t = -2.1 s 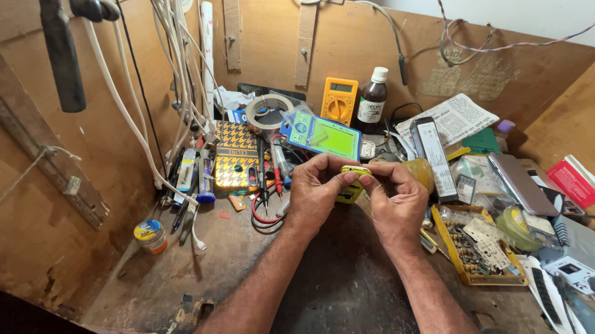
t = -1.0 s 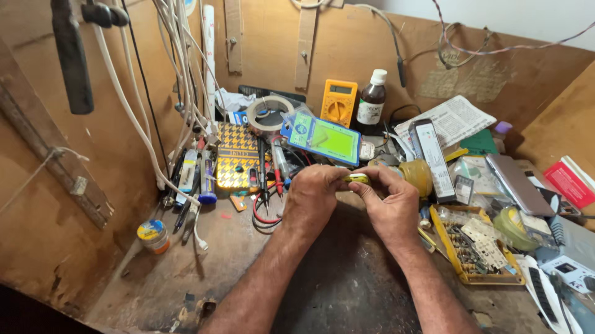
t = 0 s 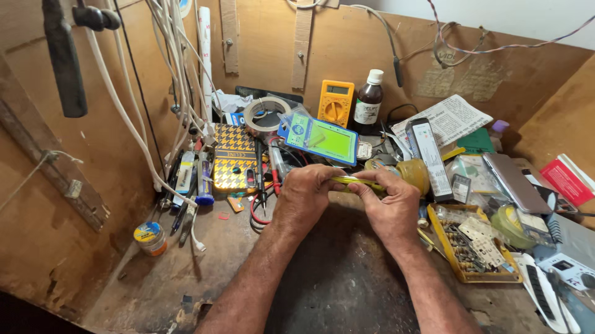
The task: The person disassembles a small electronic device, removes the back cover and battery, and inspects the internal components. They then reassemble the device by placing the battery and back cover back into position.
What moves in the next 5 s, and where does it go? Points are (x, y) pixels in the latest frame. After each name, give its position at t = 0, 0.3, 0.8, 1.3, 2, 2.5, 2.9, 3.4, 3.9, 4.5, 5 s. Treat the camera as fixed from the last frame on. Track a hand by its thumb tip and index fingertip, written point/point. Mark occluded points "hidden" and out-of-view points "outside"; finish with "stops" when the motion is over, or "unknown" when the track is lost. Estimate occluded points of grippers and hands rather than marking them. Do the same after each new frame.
left hand: (335, 180)/(342, 171) (339, 175)/(339, 160) (339, 178)/(343, 171) (340, 184)/(345, 175) (348, 175)/(342, 157) (344, 175)/(347, 169) (345, 176)/(351, 167) (339, 181)/(344, 170) (332, 188)/(343, 182) (335, 184)/(344, 179) (344, 187)/(348, 181)
right hand: (351, 184)/(355, 175) (357, 179)/(362, 169) (346, 185)/(351, 176) (350, 186)/(355, 182) (356, 177)/(358, 168) (354, 181)/(357, 172) (357, 181)/(359, 172) (354, 185)/(360, 171) (349, 194)/(353, 185) (352, 189)/(355, 182) (351, 195)/(356, 188)

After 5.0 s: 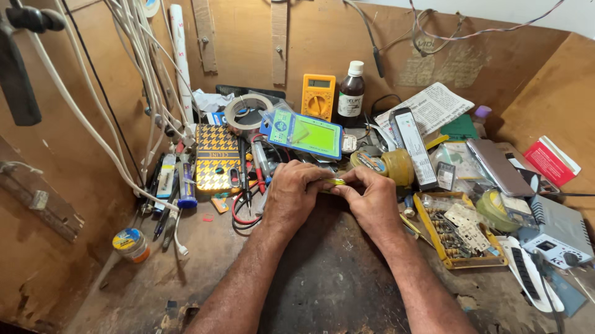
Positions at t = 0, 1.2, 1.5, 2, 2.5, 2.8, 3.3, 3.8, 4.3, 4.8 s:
yellow mobile phone: (333, 184) (333, 184) (332, 186) (334, 183) (331, 172) (326, 185) (322, 182) (325, 186) (328, 190) (335, 175)
left hand: (327, 181)/(330, 174) (319, 181)/(330, 176) (323, 181)/(329, 179) (318, 180)/(329, 175) (318, 170)/(318, 159) (321, 180)/(324, 171) (320, 178)/(319, 167) (322, 183)/(320, 173) (321, 187)/(321, 181) (325, 177)/(327, 164)
right hand: (335, 188)/(339, 181) (333, 188)/(341, 181) (337, 189)/(343, 184) (337, 185)/(341, 179) (347, 177)/(351, 169) (332, 186)/(334, 176) (335, 181)/(336, 172) (331, 186)/(332, 180) (321, 193)/(330, 189) (334, 179)/(334, 168)

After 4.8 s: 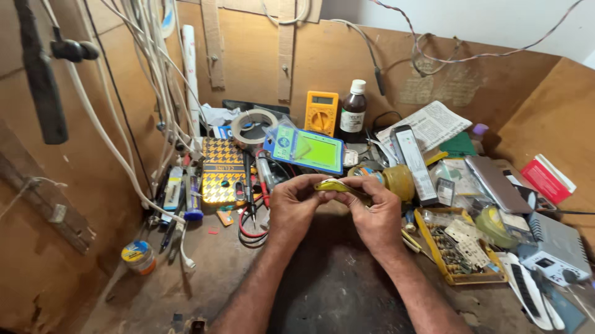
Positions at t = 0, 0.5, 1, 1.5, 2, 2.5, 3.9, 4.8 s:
yellow mobile phone: (340, 188) (337, 187) (343, 196) (337, 200) (336, 191) (339, 189) (333, 190) (338, 198)
left hand: (331, 190)/(333, 178) (323, 191)/(334, 180) (331, 187)/(332, 187) (324, 191)/(325, 190) (317, 178)/(318, 178) (342, 190)/(333, 184) (336, 192)/(335, 183) (330, 198)/(338, 193)
right hand: (340, 192)/(340, 182) (339, 191)/(346, 177) (335, 196)/(339, 188) (336, 199)/(342, 195) (336, 197)/(347, 175) (356, 189)/(358, 175) (348, 189)/(349, 175) (344, 202)/(346, 192)

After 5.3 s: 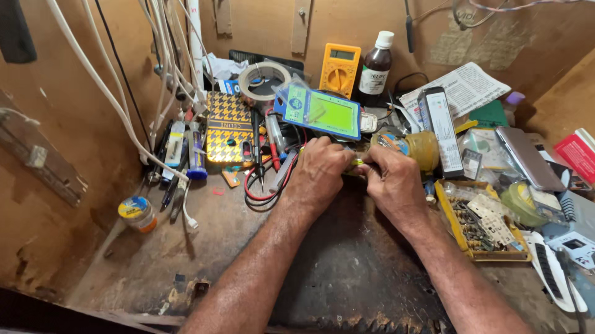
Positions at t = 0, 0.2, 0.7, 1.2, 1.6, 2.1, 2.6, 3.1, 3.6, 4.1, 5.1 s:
yellow mobile phone: (352, 165) (352, 164) (351, 162) (341, 157) (339, 160) (335, 156) (332, 157) (336, 158) (339, 161) (357, 141) (353, 144)
left hand: (342, 166)/(349, 163) (340, 165)/(350, 161) (338, 162)/(351, 156) (327, 155)/(333, 145) (326, 159)/(336, 152) (324, 152)/(328, 143) (325, 152)/(329, 146) (330, 149)/(331, 142) (329, 149)/(334, 142) (338, 143)/(347, 124) (343, 147)/(346, 135)
right hand: (362, 165)/(370, 160) (363, 165)/(369, 163) (359, 166)/(366, 161) (358, 166)/(366, 155) (349, 162)/(351, 157) (351, 160)/(355, 157) (343, 158)/(343, 152) (347, 154)/(345, 148) (350, 153)/(345, 149) (358, 145)/(366, 128) (356, 149)/(365, 135)

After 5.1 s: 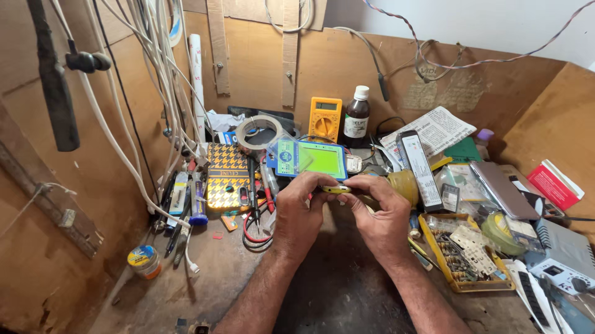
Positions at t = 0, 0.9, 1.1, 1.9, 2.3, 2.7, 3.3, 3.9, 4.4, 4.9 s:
yellow mobile phone: (337, 190) (356, 179) (346, 187) (344, 187) (340, 192) (334, 194) (312, 236) stops
left hand: (329, 192)/(331, 183) (336, 192)/(330, 166) (345, 213)/(335, 170) (318, 191)/(324, 181) (320, 192)/(325, 180) (330, 192)/(328, 179) (331, 189)/(327, 190) (329, 189)/(324, 179) stops
right hand: (340, 194)/(347, 182) (375, 175)/(382, 172) (361, 180)/(367, 178) (349, 192)/(360, 177) (348, 197)/(352, 185) (345, 194)/(350, 190) (439, 167)/(432, 167) (334, 228)/(338, 216) (453, 194)/(459, 195) (445, 198)/(463, 188)

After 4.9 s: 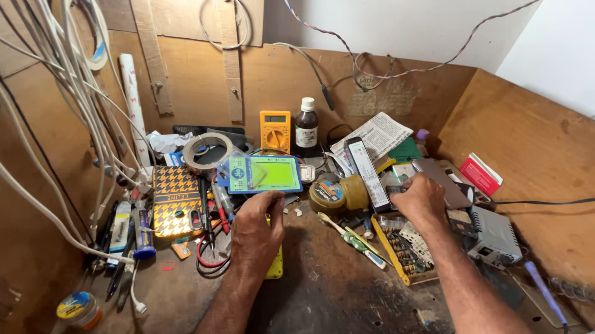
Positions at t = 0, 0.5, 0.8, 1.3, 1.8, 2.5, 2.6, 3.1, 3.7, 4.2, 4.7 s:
phone battery in a clear plastic bag: (398, 194) (406, 155) (300, 200) (287, 206) (291, 209) (297, 215) (299, 216) (293, 218) (294, 213) (306, 207) (305, 197)
left hand: (280, 200)/(278, 194) (275, 189)/(274, 183) (285, 197)/(290, 194) (277, 197)/(289, 198) (287, 205)/(287, 182) (287, 201)/(289, 198) (289, 203)/(290, 200) (272, 186)/(284, 199) (286, 201)/(291, 197) (276, 196)/(272, 184) (259, 179)/(226, 150)
right hand: (394, 196)/(408, 186) (393, 163)/(400, 152) (303, 193)/(303, 183) (293, 207)/(294, 193) (299, 212)/(304, 185) (306, 205)/(302, 196) (307, 206)/(303, 197) (303, 209)/(297, 204) (317, 198)/(308, 186) (309, 197)/(309, 192) (309, 195)/(313, 190)

